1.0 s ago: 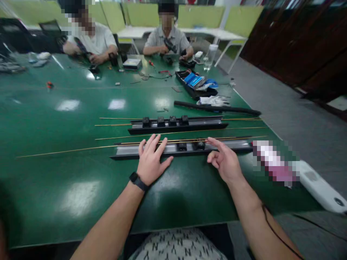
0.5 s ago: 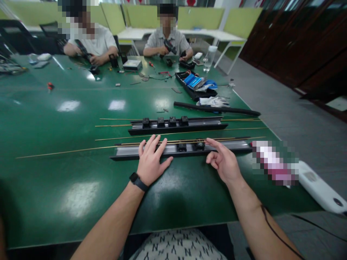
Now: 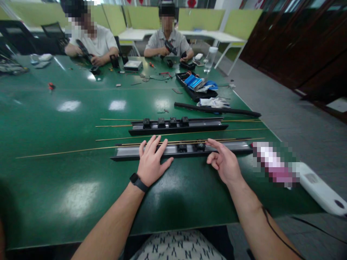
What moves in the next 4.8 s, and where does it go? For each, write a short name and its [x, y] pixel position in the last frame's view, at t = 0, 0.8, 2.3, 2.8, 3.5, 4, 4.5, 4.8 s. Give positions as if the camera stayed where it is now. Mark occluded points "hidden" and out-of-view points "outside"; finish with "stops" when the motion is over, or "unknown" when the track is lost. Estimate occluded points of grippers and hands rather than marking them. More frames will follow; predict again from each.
long thin brass rod: [143, 144] [147, 144] [152, 144] [155, 143] [157, 144] [160, 144] [162, 143] [166, 143]

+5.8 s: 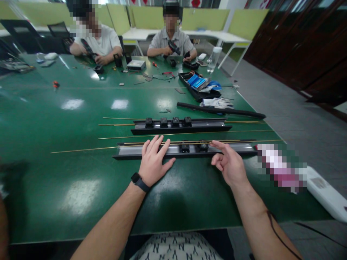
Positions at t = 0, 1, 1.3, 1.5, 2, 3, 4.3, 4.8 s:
long thin brass rod: [171, 144] [173, 144] [174, 144] [174, 143] [178, 144] [183, 143] [187, 143] [188, 143]

